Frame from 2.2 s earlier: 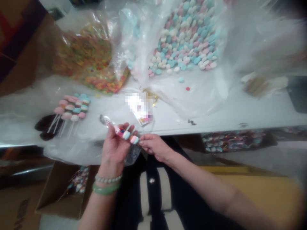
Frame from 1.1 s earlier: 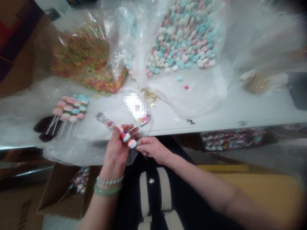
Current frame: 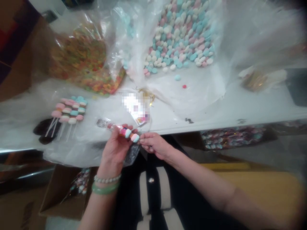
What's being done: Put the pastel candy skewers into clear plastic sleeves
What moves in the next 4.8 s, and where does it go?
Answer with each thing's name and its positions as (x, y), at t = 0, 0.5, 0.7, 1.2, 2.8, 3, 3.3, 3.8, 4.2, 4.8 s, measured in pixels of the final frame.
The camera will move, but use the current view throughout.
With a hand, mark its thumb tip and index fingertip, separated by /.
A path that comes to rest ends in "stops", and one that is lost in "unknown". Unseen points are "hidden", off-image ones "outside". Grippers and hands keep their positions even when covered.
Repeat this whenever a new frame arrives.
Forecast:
pink, white and blue candy skewer: (128, 134) (130, 135) (128, 136) (129, 137) (136, 153) (138, 153) (136, 152) (127, 141) (121, 134) (118, 137)
clear printed plastic sleeve: (110, 127) (112, 127) (108, 127) (113, 124) (129, 134) (131, 135) (129, 135) (108, 131) (104, 124) (101, 130)
left hand: (119, 123)/(125, 127) (122, 125)/(125, 128) (120, 125)/(122, 126) (123, 126)/(127, 127) (137, 140)/(137, 143) (139, 142)/(139, 144) (136, 141)/(139, 142) (118, 132)/(124, 133) (116, 131)/(123, 130) (109, 126)/(115, 130)
right hand: (139, 142)/(140, 143) (142, 142)/(140, 140) (141, 143)/(138, 143) (141, 144)/(140, 143) (140, 147)/(143, 150) (144, 148)/(145, 152) (148, 147)/(147, 152) (142, 153)/(146, 161) (134, 147)/(137, 154) (134, 145)/(135, 151)

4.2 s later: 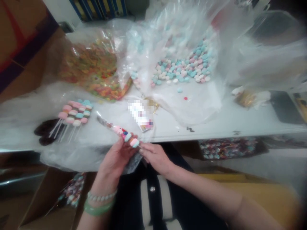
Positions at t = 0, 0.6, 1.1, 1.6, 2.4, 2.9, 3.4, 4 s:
pink, white and blue candy skewer: (128, 137) (126, 140) (124, 135) (124, 133) (128, 133) (126, 136) (126, 136) (124, 131)
clear printed plastic sleeve: (113, 127) (111, 132) (108, 125) (108, 122) (118, 126) (115, 129) (116, 128) (119, 127)
left hand: (123, 134)/(129, 134) (119, 129)/(123, 133) (114, 126)/(122, 127) (118, 128)/(123, 124) (126, 125)/(133, 131) (116, 122)/(123, 127) (118, 121)/(124, 128) (128, 122)/(129, 128)
right hand: (141, 151)/(143, 158) (140, 150)/(140, 156) (135, 145)/(133, 149) (136, 144)/(133, 149) (136, 142)/(138, 147) (135, 146)/(139, 152) (136, 149)/(143, 155) (140, 145)/(141, 150)

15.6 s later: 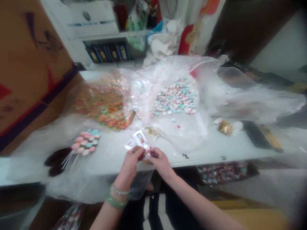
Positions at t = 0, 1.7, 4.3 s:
clear printed plastic sleeve: (136, 149) (145, 145) (126, 150)
left hand: (146, 149)/(144, 151) (143, 144)/(143, 144) unknown
right hand: (148, 159)/(147, 156) (146, 154)/(147, 157) (132, 159)/(134, 161)

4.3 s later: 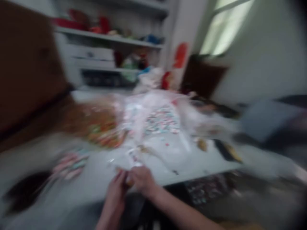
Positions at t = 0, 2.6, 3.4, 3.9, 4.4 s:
clear printed plastic sleeve: (120, 169) hidden (99, 179) (102, 182) (112, 177)
mostly pink candy skewer: hidden (127, 149) (115, 178) (119, 177) (121, 180)
right hand: (127, 178)/(128, 181) (134, 168)/(134, 172) (132, 188)/(132, 193) (134, 189)/(134, 193) (130, 189)/(127, 193)

